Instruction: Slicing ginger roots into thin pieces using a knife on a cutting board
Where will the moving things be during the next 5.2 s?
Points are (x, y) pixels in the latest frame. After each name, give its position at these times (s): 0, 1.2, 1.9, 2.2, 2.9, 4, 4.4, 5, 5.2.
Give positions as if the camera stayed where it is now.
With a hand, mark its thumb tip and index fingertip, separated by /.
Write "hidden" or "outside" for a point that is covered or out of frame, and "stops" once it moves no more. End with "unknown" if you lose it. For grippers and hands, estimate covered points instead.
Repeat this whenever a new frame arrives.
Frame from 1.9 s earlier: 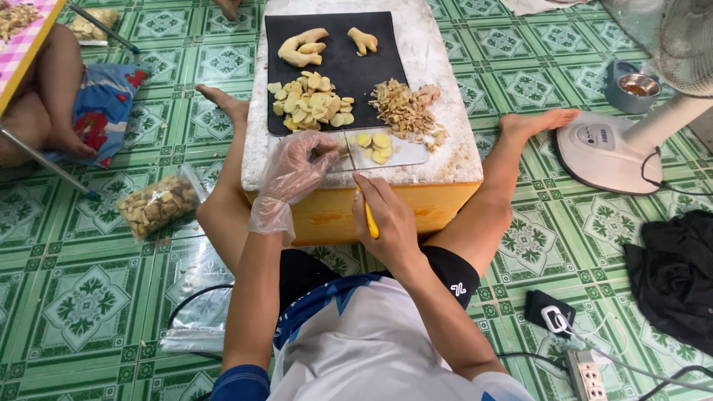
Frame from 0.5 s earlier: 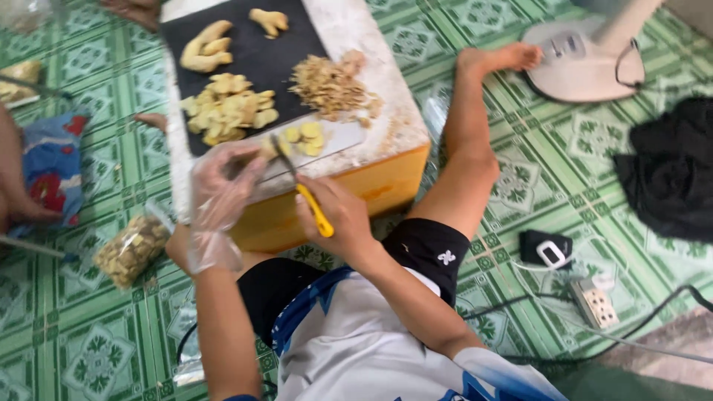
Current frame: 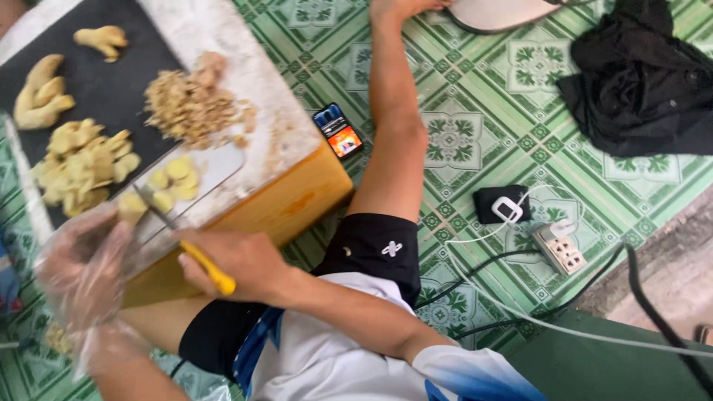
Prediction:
yellow-handled knife: (182, 239) (193, 235) (373, 202) (383, 189) (348, 196) (348, 196) (345, 192) stops
small peeled ginger piece: (129, 207) (133, 198) (303, 162) (326, 164) (322, 162) stops
left hand: (126, 227)/(107, 217) (124, 218)/(112, 204) (314, 173)/(312, 158) (335, 171)/(339, 157) (329, 175)/(327, 158) (330, 165)/(326, 154) (331, 165)/(327, 156) (326, 161)/(315, 151) (329, 171)/(323, 164)
right hand: (188, 262)/(178, 234) (189, 264)/(186, 239) (391, 218)/(373, 197) (416, 203)/(382, 182) (349, 223)/(342, 227) (349, 220)/(343, 229) (341, 211)/(339, 223) (346, 206)/(339, 222) (344, 204)/(339, 218)

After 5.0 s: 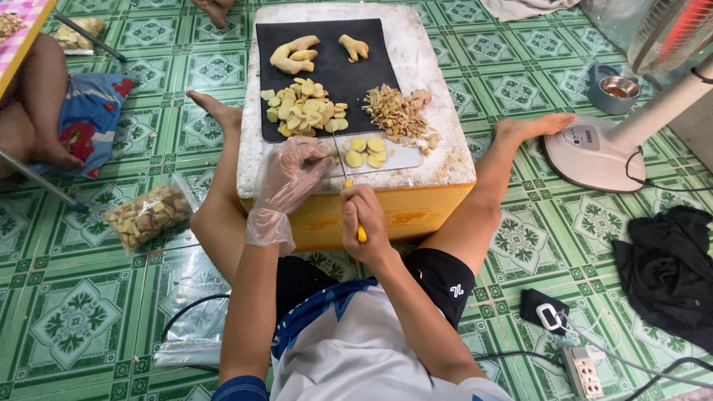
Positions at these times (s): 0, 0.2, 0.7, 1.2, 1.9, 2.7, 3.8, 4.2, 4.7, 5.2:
left hand: (329, 155)/(318, 144) (332, 165)/(326, 158) (332, 164)/(328, 157) (329, 163)/(326, 157) (330, 163)/(327, 156) (332, 165)/(329, 154) (327, 153)/(329, 152) (331, 161)/(325, 155) stops
right hand: (350, 201)/(343, 217) (348, 199)/(342, 213) (345, 200)/(339, 213) (343, 195)/(338, 209) (349, 207)/(344, 225) (356, 211)/(352, 225) (353, 215)/(348, 230) (354, 214)/(349, 230) (358, 211)/(350, 230) (362, 213)/(355, 233)

